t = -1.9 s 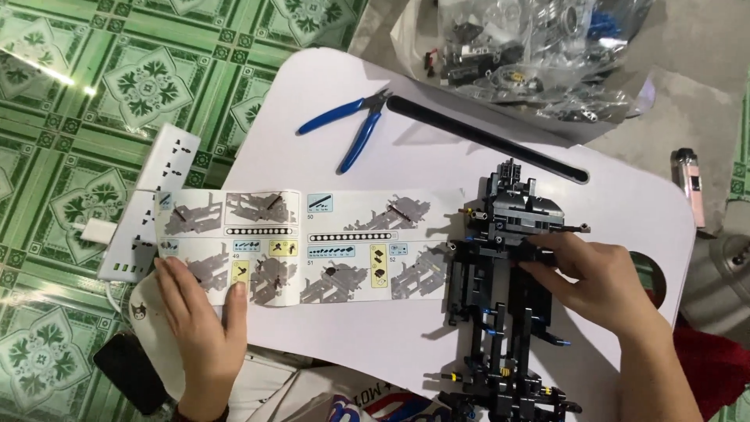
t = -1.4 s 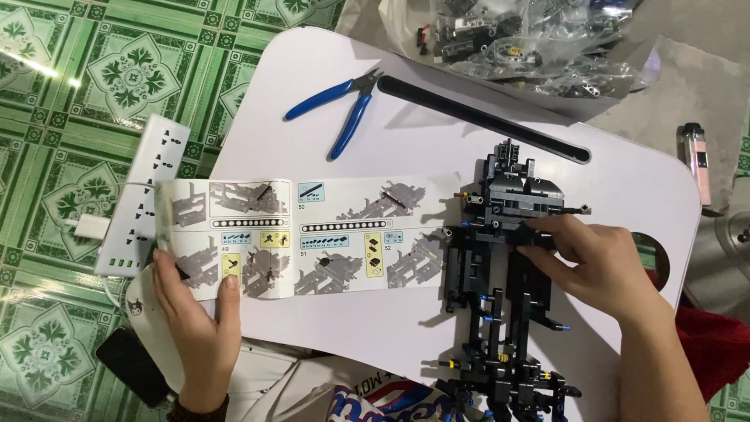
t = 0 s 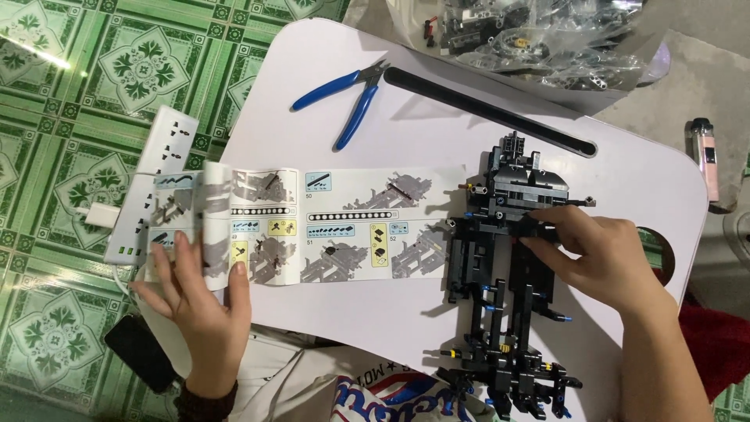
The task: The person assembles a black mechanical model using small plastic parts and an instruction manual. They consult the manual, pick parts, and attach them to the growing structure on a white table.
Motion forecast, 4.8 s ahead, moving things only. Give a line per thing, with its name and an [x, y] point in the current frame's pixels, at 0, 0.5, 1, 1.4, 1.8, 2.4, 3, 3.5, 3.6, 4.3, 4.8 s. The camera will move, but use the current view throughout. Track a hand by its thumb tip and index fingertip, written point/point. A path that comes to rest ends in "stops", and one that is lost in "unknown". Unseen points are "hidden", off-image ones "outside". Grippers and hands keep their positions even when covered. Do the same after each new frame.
left hand: [239, 265]/[183, 238] [410, 336]/[424, 324] [253, 263]/[216, 232] [365, 267]/[351, 215] [363, 260]/[348, 212] [365, 264]/[352, 248] [345, 267]/[363, 254] stops

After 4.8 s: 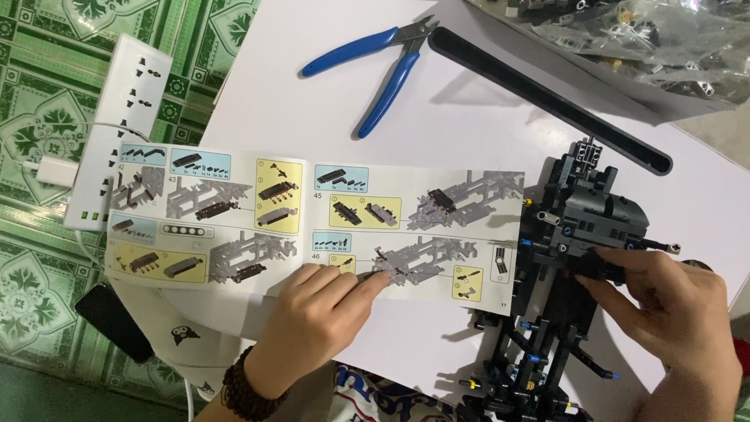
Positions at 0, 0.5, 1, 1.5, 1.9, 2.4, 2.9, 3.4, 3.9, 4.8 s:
small black plastic part: [594, 265] [600, 267] [616, 289] [610, 285] [598, 292] [666, 323] [638, 294] [617, 282] stops
left hand: [363, 284]/[386, 274] [370, 289]/[389, 276] [373, 288]/[391, 279] [370, 290]/[390, 282] [371, 293]/[392, 282] [654, 401]/[680, 328] [612, 293]/[642, 282] [603, 274]/[624, 273] [604, 268]/[633, 273] [607, 282]/[620, 280]
right hand: [588, 281]/[606, 258] [589, 276]/[605, 256] [601, 297]/[620, 274] [595, 288]/[615, 275] [581, 301]/[599, 291] [705, 332]/[683, 298] [639, 302]/[653, 290] [614, 285]/[630, 278] [624, 284]/[634, 280] [630, 279]/[636, 278]

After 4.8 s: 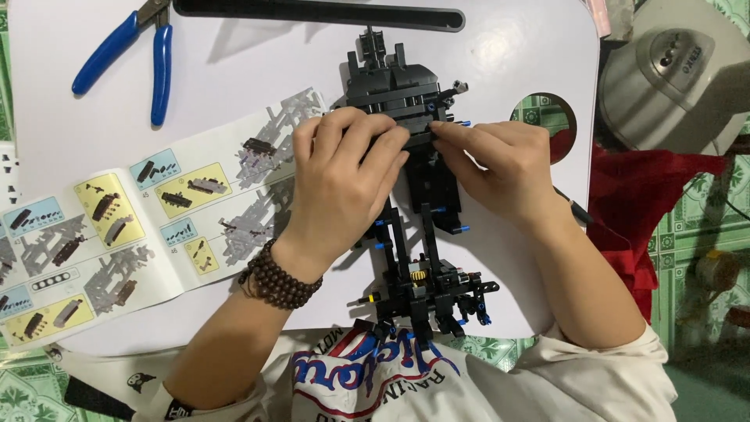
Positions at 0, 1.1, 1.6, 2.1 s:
small black plastic part: [422, 138] [426, 137] [469, 132] [495, 107]
left hand: [400, 143]/[401, 135] [388, 148]/[385, 139] [400, 159]/[393, 134] [352, 169]/[341, 158]
right hand: [444, 134]/[439, 129] [455, 128]/[452, 125] [482, 130]/[480, 127] [514, 113]/[513, 102]

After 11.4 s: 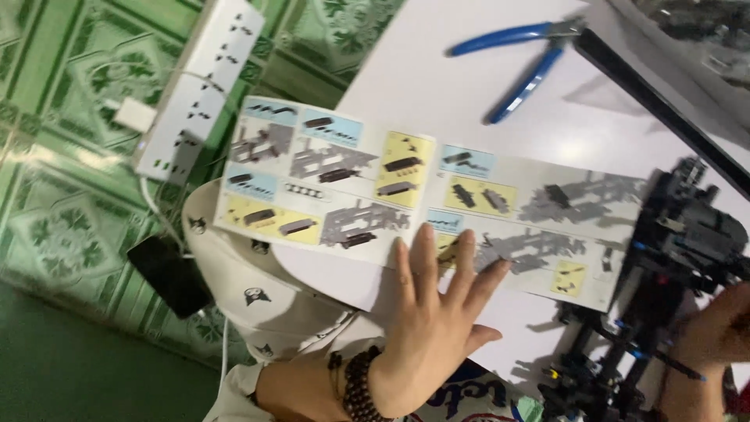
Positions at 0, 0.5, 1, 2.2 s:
left hand: [501, 346]/[509, 256] [506, 338]/[521, 260] [509, 335]/[492, 272] [512, 334]/[491, 273]
right hand: outside/[731, 314] [749, 294]/outside stops

